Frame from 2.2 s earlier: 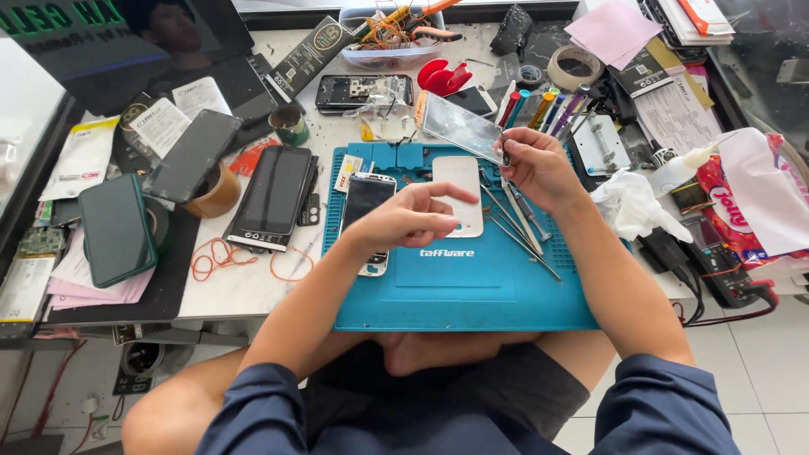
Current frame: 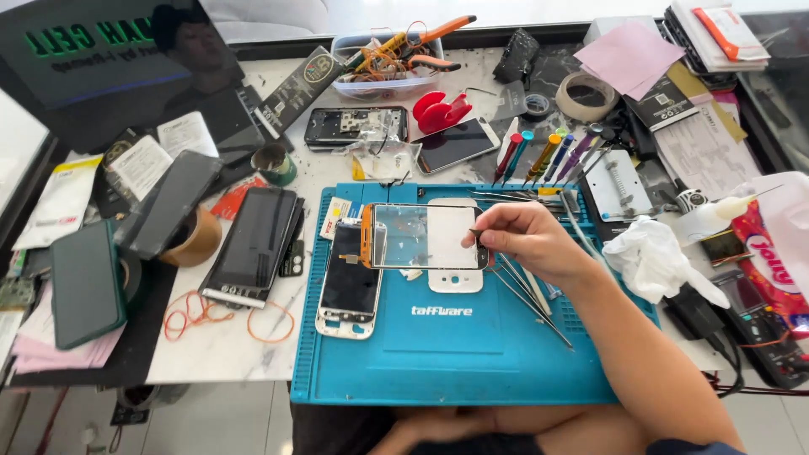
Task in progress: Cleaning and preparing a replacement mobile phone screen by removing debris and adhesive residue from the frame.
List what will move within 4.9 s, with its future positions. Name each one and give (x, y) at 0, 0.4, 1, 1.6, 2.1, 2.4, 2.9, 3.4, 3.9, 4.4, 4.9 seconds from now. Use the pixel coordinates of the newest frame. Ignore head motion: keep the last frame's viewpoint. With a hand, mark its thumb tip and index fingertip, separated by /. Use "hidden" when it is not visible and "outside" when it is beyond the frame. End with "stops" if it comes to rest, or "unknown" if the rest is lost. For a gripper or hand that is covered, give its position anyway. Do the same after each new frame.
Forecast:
clear phone touchscreen glass with orange flex strip: (425, 236) (423, 205) (389, 184) (398, 189) (401, 193) (400, 194) (405, 197) stops
small pointed metal blade: hidden hidden hidden hidden (448, 201) (438, 210) (442, 210) (445, 210) (471, 195) (474, 194) (480, 199)
right hand: (485, 240)/(477, 234) (486, 218)/(480, 208) (458, 205)/(454, 188) (457, 212)/(452, 201) (454, 214)/(447, 203) (450, 223)/(443, 212) (454, 220)/(445, 208) (456, 221)/(449, 209) (479, 204)/(476, 194) (480, 201)/(474, 190) (480, 208)/(481, 204)

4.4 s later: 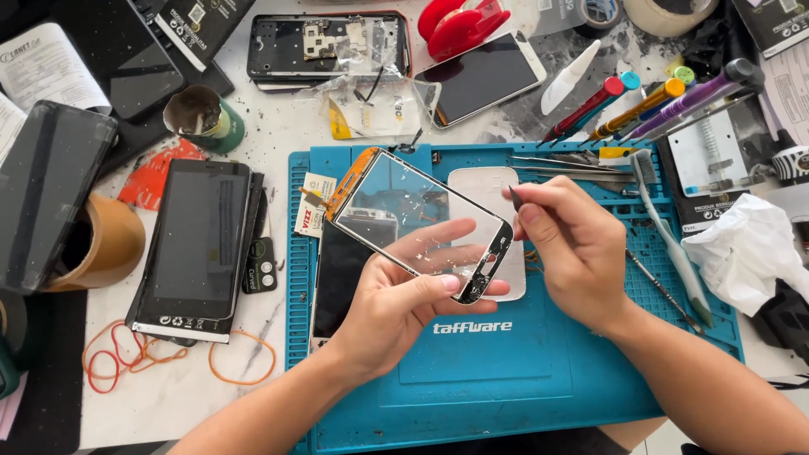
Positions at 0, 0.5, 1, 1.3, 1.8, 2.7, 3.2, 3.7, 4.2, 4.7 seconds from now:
clear phone touchscreen glass with orange flex strip: (420, 225) (412, 222) (456, 336) (468, 326) (472, 326) (488, 329) (508, 327) (511, 350) (422, 214) (418, 201)
left hand: (449, 287)/(472, 224) (450, 282)/(470, 221) (446, 278)/(450, 267) (458, 278)/(446, 303) (463, 289)/(457, 315) (468, 286)/(472, 309) (487, 313)/(491, 329) (477, 302)/(481, 302) (448, 273)/(449, 231) (446, 270)/(411, 205)
right hand: (525, 212)/(515, 192) (526, 225)/(527, 217) (517, 242)/(521, 229) (526, 255)/(538, 236) (528, 261)/(539, 240) (538, 252)/(549, 233) (567, 285)/(572, 261) (539, 248)/(541, 232) (509, 251)/(512, 237) (484, 261)/(485, 253)

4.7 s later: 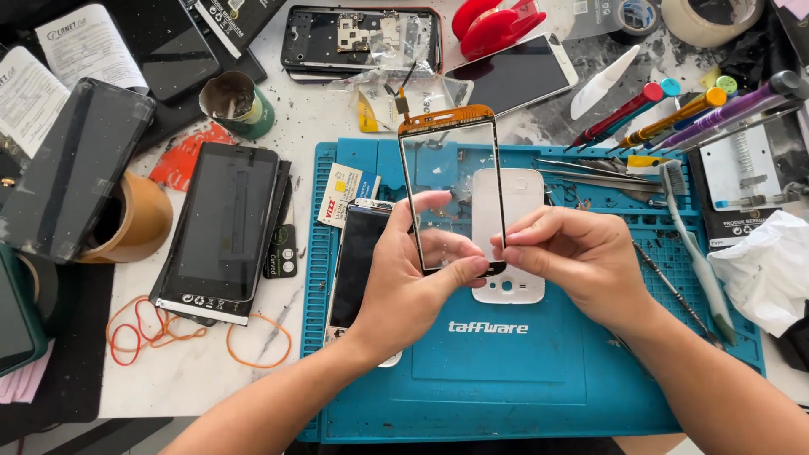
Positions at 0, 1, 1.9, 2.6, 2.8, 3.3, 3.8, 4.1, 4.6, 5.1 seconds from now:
clear phone touchscreen glass with orange flex strip: (454, 193) (478, 205) (495, 214) (500, 221) (498, 223) (499, 226) (505, 225) (504, 229) stops
left hand: (478, 266)/(446, 197) (481, 271)/(452, 183) (480, 278)/(499, 219) (484, 284)/(502, 224) (487, 285)/(504, 223) (489, 287)/(500, 222) (496, 300)/(512, 229) (498, 306)/(515, 232) stops
right hand: (515, 260)/(518, 252) (529, 248)/(502, 205) (523, 257)/(510, 248) (526, 254)/(510, 252) (513, 266)/(516, 263) (521, 251)/(518, 265) (523, 265)/(519, 267) stops

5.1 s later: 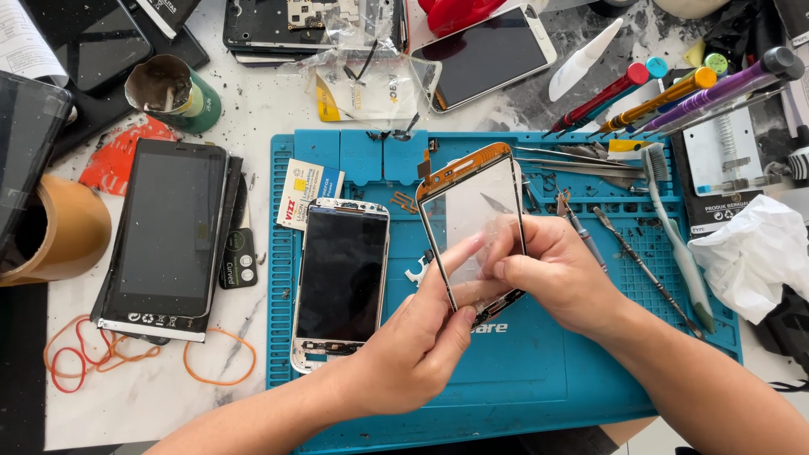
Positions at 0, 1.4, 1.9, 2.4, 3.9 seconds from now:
clear phone touchscreen glass with orange flex strip: (473, 230) (456, 233) (455, 227) (477, 209) (478, 209)
left hand: (467, 317)/(483, 238) (425, 299)/(456, 217) (432, 276)/(440, 205) (455, 286)/(419, 189) (451, 291)/(416, 189)
right hand: (498, 267)/(496, 270) (509, 226)/(507, 254) (490, 252)/(499, 249) stops

